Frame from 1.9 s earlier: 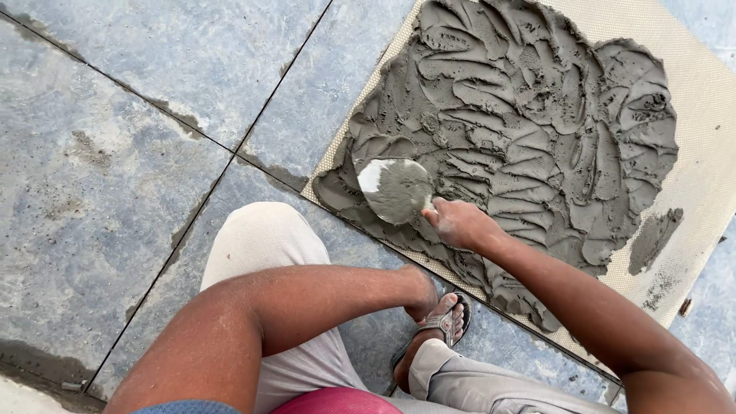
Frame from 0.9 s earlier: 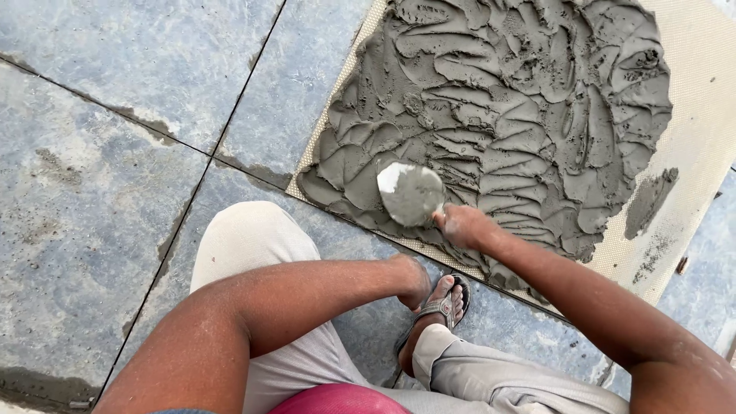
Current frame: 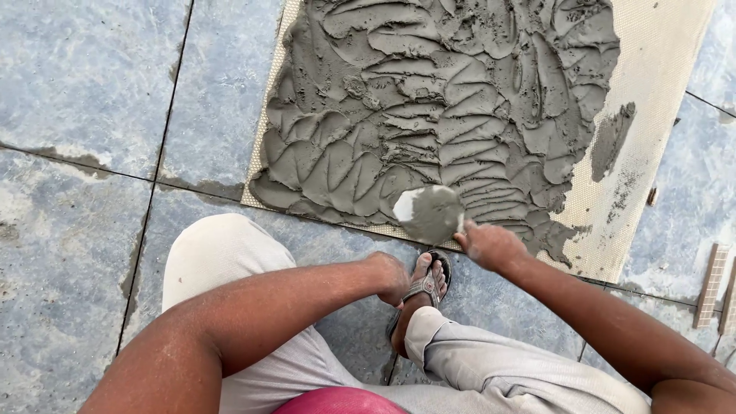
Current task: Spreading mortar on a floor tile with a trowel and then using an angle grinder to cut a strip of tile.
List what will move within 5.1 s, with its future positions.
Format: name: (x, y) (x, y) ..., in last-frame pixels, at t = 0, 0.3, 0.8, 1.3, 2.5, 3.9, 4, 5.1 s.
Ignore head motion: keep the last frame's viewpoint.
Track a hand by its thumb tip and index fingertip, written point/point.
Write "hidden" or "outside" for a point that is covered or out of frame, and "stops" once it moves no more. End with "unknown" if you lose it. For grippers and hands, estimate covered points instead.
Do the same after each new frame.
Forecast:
steel trowel with blue handle: (436, 216) (444, 235) (502, 235) (462, 155) (478, 227) (473, 222) (461, 237) (523, 271)
left hand: (399, 309)/(391, 288) (398, 309)/(391, 289) (403, 315)/(392, 295) (401, 306)/(393, 288) (408, 312)/(394, 291) (405, 312)/(394, 290) (406, 314)/(395, 293) (407, 329)/(407, 306)
right hand: (453, 236)/(468, 234) (468, 245)/(478, 251) (512, 262)/(521, 269) (483, 173)/(490, 192) (492, 245)/(496, 262) (484, 245)/(493, 248) (480, 254)/(486, 267) (529, 291)/(530, 296)

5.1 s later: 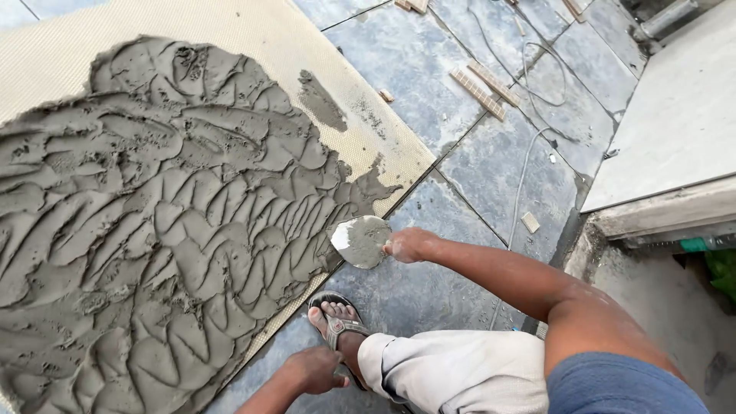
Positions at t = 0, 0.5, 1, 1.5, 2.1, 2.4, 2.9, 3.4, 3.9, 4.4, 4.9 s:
steel trowel with blue handle: (367, 241) (310, 259) (337, 225) (307, 198) (360, 153) (407, 161) (407, 180) (391, 191) (365, 208) (125, 128) outside
left hand: (346, 387)/(334, 367) (338, 381)/(328, 363) (337, 375)/(316, 370) (328, 377)/(312, 363) (325, 375)/(311, 356) (332, 373)/(317, 352) (332, 371)/(321, 350) (332, 372)/(320, 350) (333, 374)/(319, 356) (336, 367)/(319, 360) (330, 359)/(313, 339)
right hand: (382, 249)/(392, 246) (337, 265)/(352, 259) (357, 226)/(371, 221) (325, 199)/(348, 199) (379, 169)/(391, 162) (422, 178)/(435, 173) (417, 196)/(432, 193) (403, 209)/(419, 204) (376, 223)/(395, 230) (210, 165)/(205, 172) outside

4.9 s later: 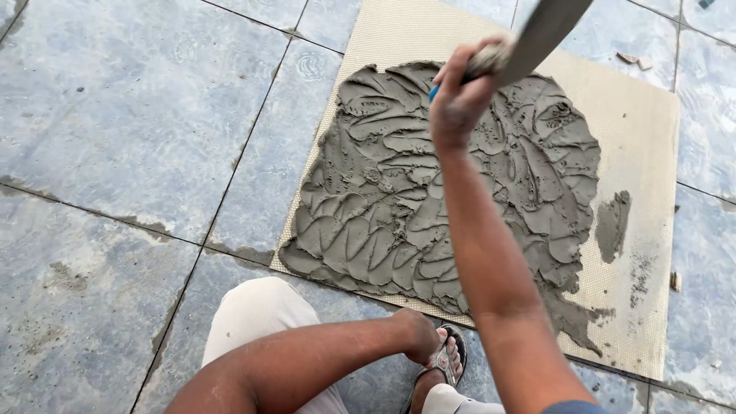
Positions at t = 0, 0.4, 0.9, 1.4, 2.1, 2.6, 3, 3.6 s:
steel trowel with blue handle: (535, 37) (426, 75) (410, 112) (475, 96) (433, 140) (408, 97) (408, 123) (423, 167)
left hand: (427, 371)/(427, 343) (423, 382)/(416, 359) (421, 383)/(413, 361) (435, 407)/(457, 367) (409, 361)/(397, 342) (395, 346)/(380, 327) (394, 344)/(378, 328) (405, 353)/(393, 334)
right hand: (460, 57)/(480, 41) (397, 124)/(404, 122) (406, 159)/(410, 160) (486, 156)/(500, 157) (468, 168)/(463, 150) (421, 107)/(425, 101) (423, 130)/(428, 133) (448, 180)/(443, 174)

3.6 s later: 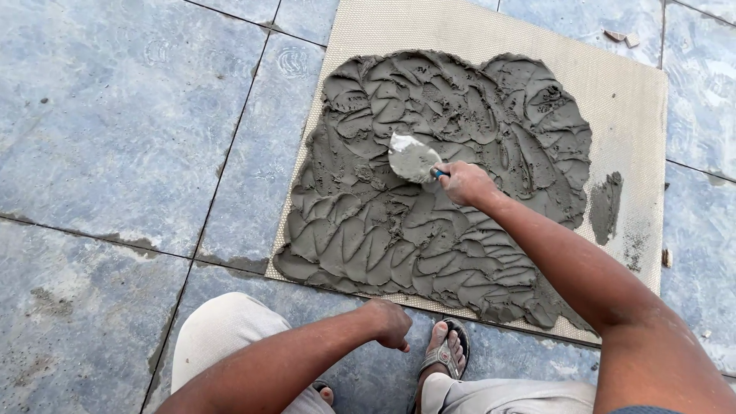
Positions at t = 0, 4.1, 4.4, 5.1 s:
steel trowel with blue handle: (416, 161) hidden (470, 272) (470, 272)

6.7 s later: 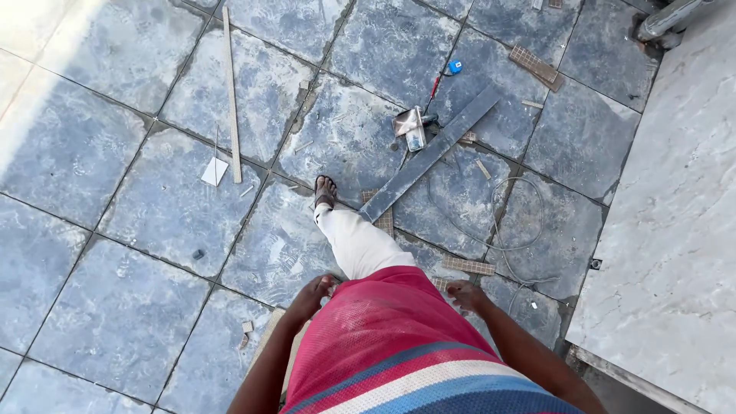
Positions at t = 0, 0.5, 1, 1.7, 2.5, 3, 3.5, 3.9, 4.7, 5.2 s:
corded handheld tile cutter (grinder): (412, 127) (412, 127) (412, 127) (412, 127) (414, 121) (389, 135) (384, 138) (404, 131) (440, 144) (438, 147)
left hand: (325, 278)/(331, 279) (307, 129)/(312, 132) outside/(327, 1) outside (469, 15)/(468, 18) (473, 61)/(478, 70) (487, 90)/(500, 92) (488, 92)/(503, 88) (487, 87)/(494, 87) (486, 86)/(494, 87)
right hand: (446, 285)/(445, 288) (413, 108)/(412, 113) (414, 121)/(411, 128) outside/(437, 15) (452, 101)/(448, 108) (426, 117)/(421, 120) (416, 109)/(413, 111) (435, 105)/(435, 108) (461, 115)/(463, 119) (459, 117)/(460, 121)

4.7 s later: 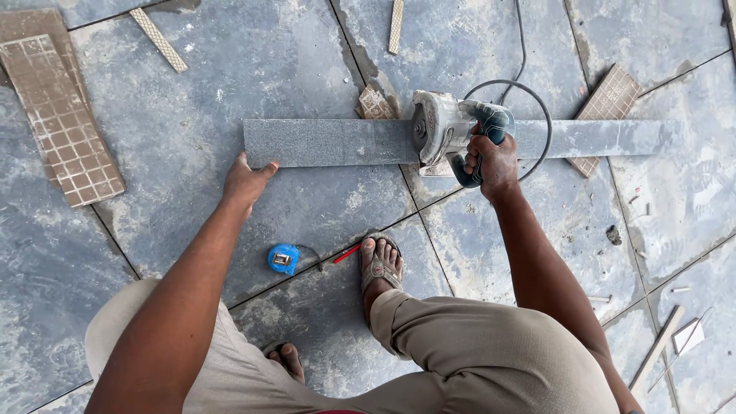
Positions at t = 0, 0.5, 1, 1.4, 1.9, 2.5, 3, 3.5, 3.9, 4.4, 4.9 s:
corded handheld tile cutter (grinder): (460, 138) (457, 138) (456, 138) (456, 139) (457, 137) (456, 134) (455, 128) (455, 124) (455, 129) (457, 135) (457, 141)
left hand: (276, 164)/(241, 154) (278, 166)/(242, 154) (279, 167)/(243, 154) (278, 168)/(243, 154) (277, 168)/(244, 155) (277, 169)/(245, 155) (276, 169)/(245, 155) (271, 167)/(245, 156) (258, 163)/(245, 156) stops

